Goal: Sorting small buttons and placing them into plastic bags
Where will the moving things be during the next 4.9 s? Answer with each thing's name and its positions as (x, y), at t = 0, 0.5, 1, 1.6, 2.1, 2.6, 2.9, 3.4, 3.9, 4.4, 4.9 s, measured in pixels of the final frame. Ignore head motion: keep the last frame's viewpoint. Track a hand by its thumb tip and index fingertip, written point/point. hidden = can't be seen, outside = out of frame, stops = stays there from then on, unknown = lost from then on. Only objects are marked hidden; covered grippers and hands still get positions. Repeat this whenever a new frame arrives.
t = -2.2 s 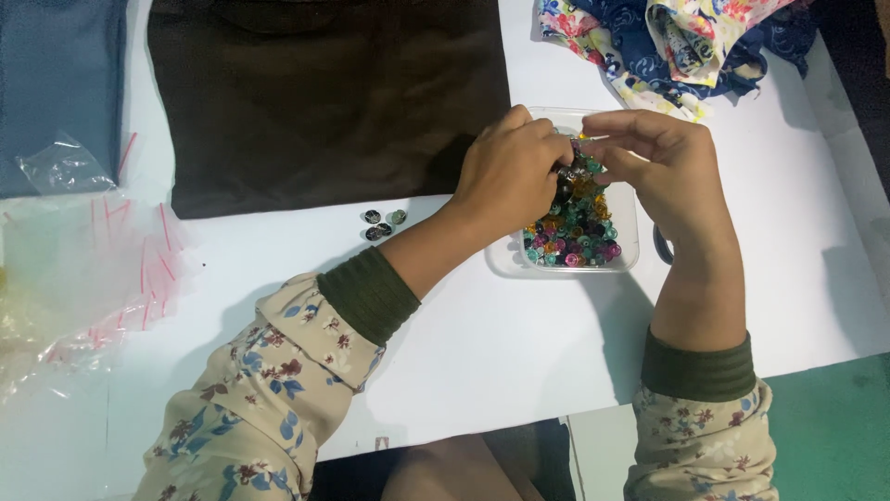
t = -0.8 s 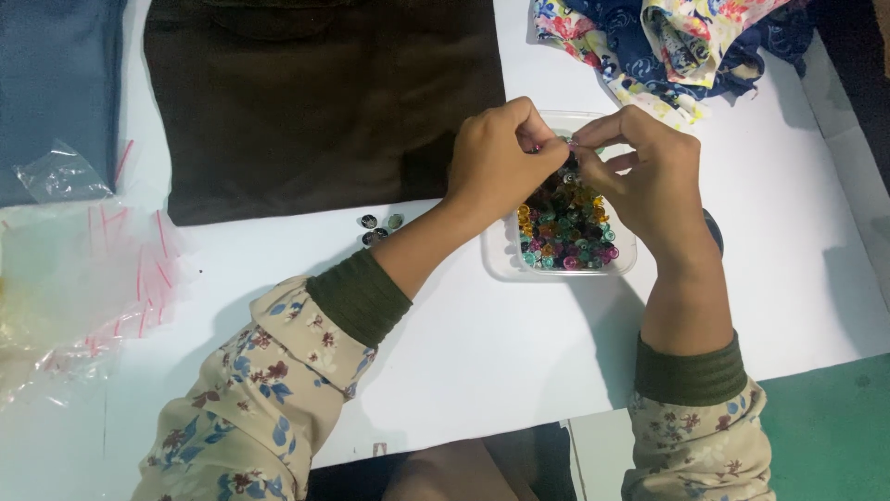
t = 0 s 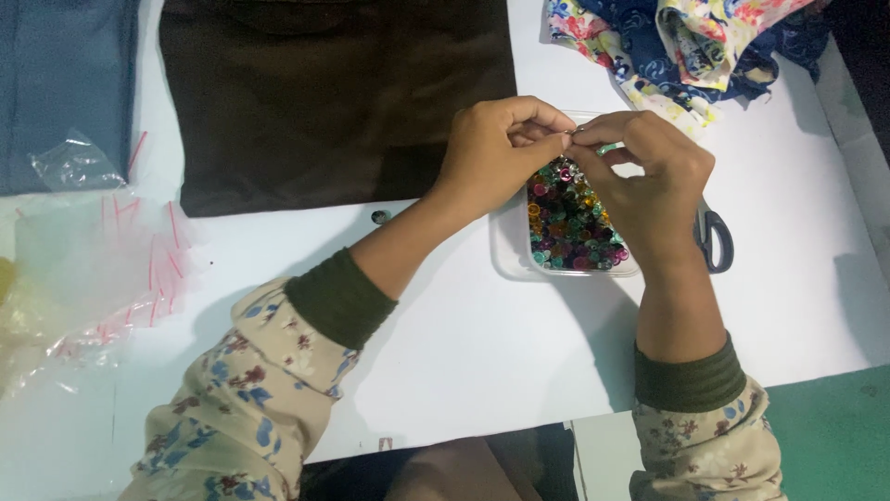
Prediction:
left hand: (564, 139)/(572, 126) (386, 224)/(391, 215) (411, 216)/(415, 197) (563, 150)/(582, 154) (559, 148)/(570, 157) (583, 154)/(588, 136) (592, 155)/(587, 143) (562, 169)/(558, 172) (570, 154)/(564, 157) (573, 144)/(569, 143) (573, 151)/(568, 155)
right hand: (568, 140)/(578, 135) (425, 234)/(420, 239) (453, 201)/(448, 202) (628, 148)/(605, 135) (625, 165)/(588, 136) (606, 149)/(594, 124) (600, 138)/(611, 102) (575, 203)/(578, 177) (606, 171)/(589, 152) (580, 162)/(583, 153) (588, 173)/(586, 157)

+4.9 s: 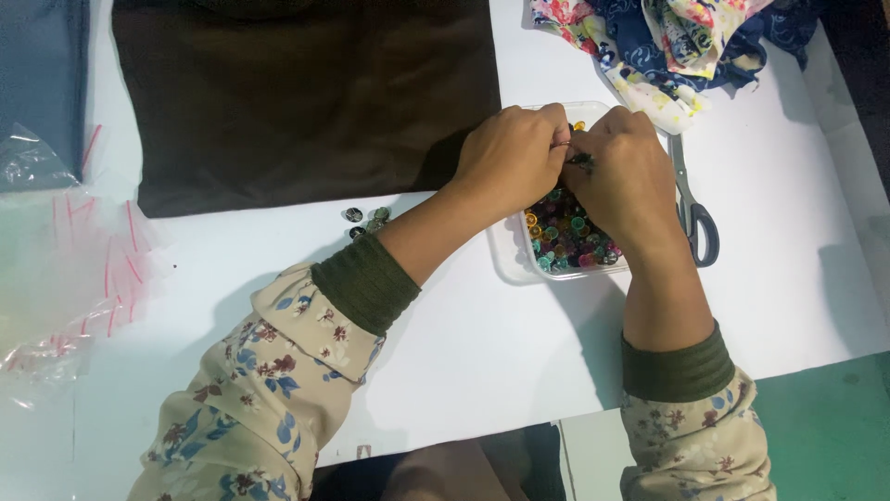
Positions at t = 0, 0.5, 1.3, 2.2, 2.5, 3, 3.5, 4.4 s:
left hand: (558, 146)/(552, 151) (555, 121)/(562, 130) (338, 240)/(341, 227) (340, 269)/(340, 235) (333, 255)/(337, 240) (331, 253)/(335, 238) (322, 243)/(323, 210) (62, 349)/(40, 309)
right hand: (574, 170)/(571, 153) (577, 132)/(571, 125) (390, 230)/(378, 230) (371, 244)/(365, 239) (390, 229)/(376, 224) (399, 233)/(375, 236) (398, 226)/(361, 207) (79, 311)/(24, 296)

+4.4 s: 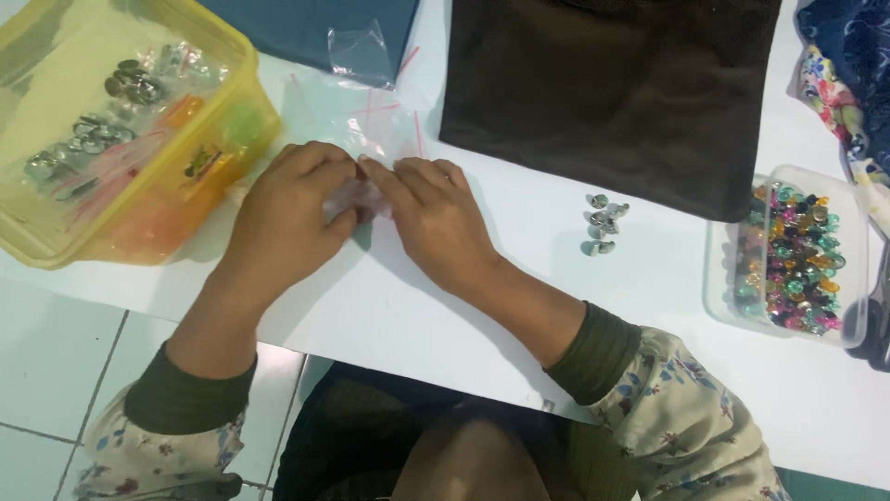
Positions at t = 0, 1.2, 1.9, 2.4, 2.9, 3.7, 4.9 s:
small clear zip bag: (356, 195) (368, 159) (434, 174) (569, 158) (577, 175) (576, 200) (564, 187)
small gray button: (598, 200) (598, 200) (598, 200) (598, 200) (598, 200) hidden (596, 162)
left hand: (350, 216)/(355, 178) (315, 128)/(322, 139) (379, 168)/(390, 120) (571, 157)/(573, 145) (554, 176)/(552, 173) (606, 220)/(609, 183) (592, 205)/(589, 149)
right hand: (389, 192)/(368, 163) (395, 173)/(411, 172) (468, 130)/(468, 125) (604, 116)/(610, 101) (608, 167)/(608, 158) (589, 202)/(587, 190) (602, 164)/(612, 150)

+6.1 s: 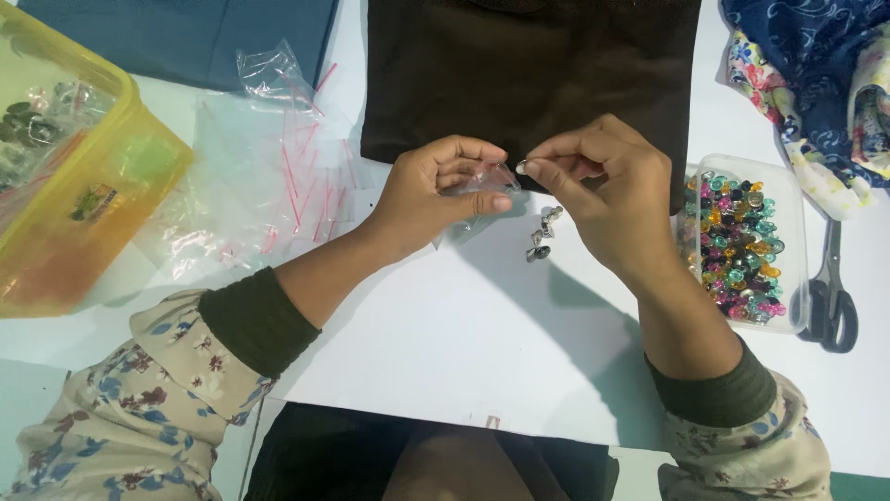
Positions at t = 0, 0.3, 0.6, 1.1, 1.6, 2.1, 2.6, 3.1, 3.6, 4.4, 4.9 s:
small gray button: (556, 210) (556, 210) (553, 212) (559, 202) (521, 176) hidden hidden hidden hidden hidden hidden
small gray button: (547, 212) (547, 212) (547, 212) (547, 212) (547, 212) (544, 222) (527, 176) hidden hidden hidden hidden
left hand: (512, 206)/(503, 154) (514, 211)/(506, 161) (514, 211)/(510, 164) (516, 213)/(510, 164) (517, 216)/(512, 160) (516, 220)/(512, 163) (512, 214)/(507, 159) (515, 220)/(512, 162) (517, 222)/(516, 164) stops
right hand: (527, 167)/(534, 156) (520, 171)/(523, 162) (554, 199)/(550, 190) (570, 198)/(569, 197) (531, 183)/(528, 167) (560, 214)/(555, 212) (544, 182)/(540, 173) (541, 188)/(542, 179) (561, 226)/(556, 224) (552, 221)/(545, 210) (549, 236)/(535, 233)

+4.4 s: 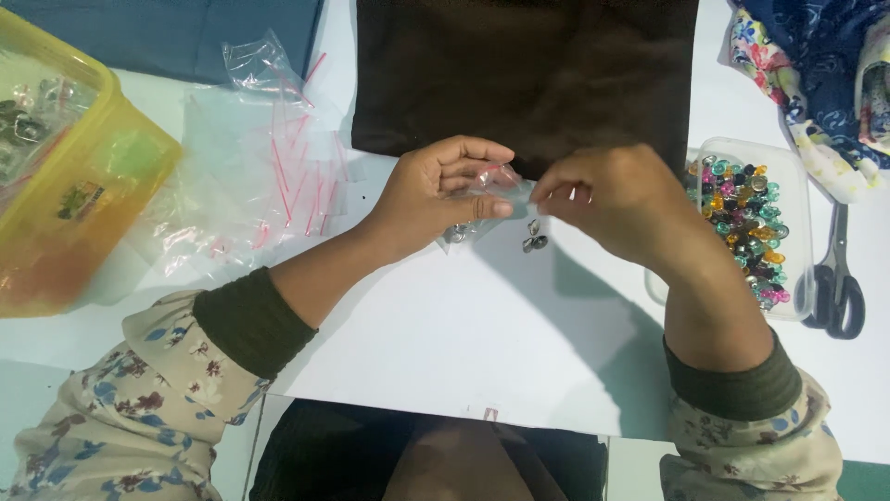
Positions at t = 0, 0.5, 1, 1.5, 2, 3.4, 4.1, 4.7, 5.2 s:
small clear zip bag: (481, 202) (482, 202) (484, 203) (485, 212) (482, 212) (484, 211) (491, 205) (499, 195) (501, 199)
small gray button: (534, 227) (532, 226) (533, 195) (522, 181) hidden hidden hidden hidden hidden
small gray button: (527, 245) (527, 245) (527, 245) (527, 245) (527, 245) (538, 228) hidden hidden hidden
left hand: (512, 209)/(510, 151) (511, 210)/(511, 154) (506, 211)/(505, 154) (516, 224)/(517, 165) (513, 220)/(514, 166) (515, 221)/(512, 169) (507, 202)/(519, 141) (494, 175)/(515, 178) (519, 237)/(515, 185)
right hand: (547, 209)/(540, 198) (545, 225)/(531, 222) (540, 196)/(538, 187) (530, 187)/(533, 171) (547, 243)/(547, 240) (547, 229)/(544, 223) (532, 193)/(512, 169) (517, 190)/(524, 182) (508, 170)/(516, 157)

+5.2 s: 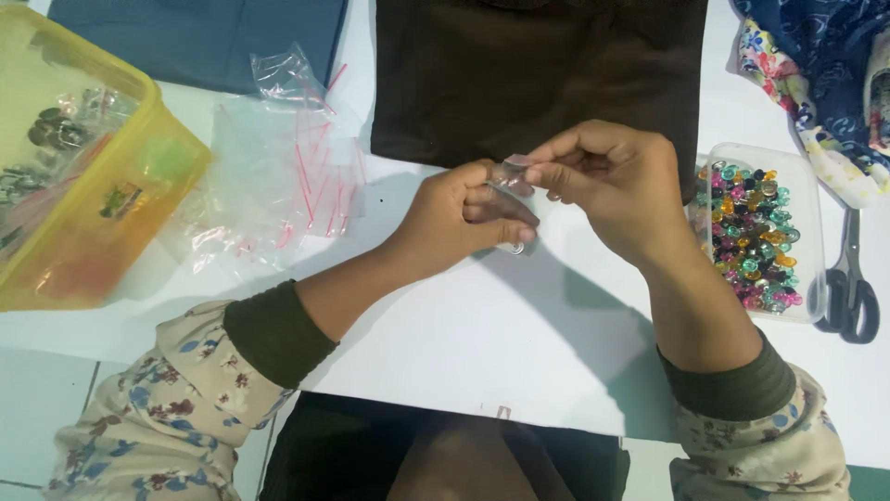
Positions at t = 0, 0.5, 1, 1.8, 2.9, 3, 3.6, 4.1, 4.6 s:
small clear zip bag: (516, 202) (418, 222) (49, 231) (33, 100) hidden hidden hidden hidden hidden
left hand: (533, 238)/(529, 188) (441, 256)/(429, 218) (90, 232)/(43, 202) outside (338, 159)/(354, 173) (435, 171)/(448, 190) (734, 215)/(749, 213) (718, 252)/(730, 228) (749, 230)/(737, 229)
right hand: (522, 174)/(530, 162) (450, 207)/(445, 178) (37, 232)/(39, 218) (94, 121)/(96, 124) (446, 176)/(425, 168) (511, 182)/(491, 174) (809, 198)/(803, 186) (785, 237)/(775, 217) (775, 235)/(762, 233)

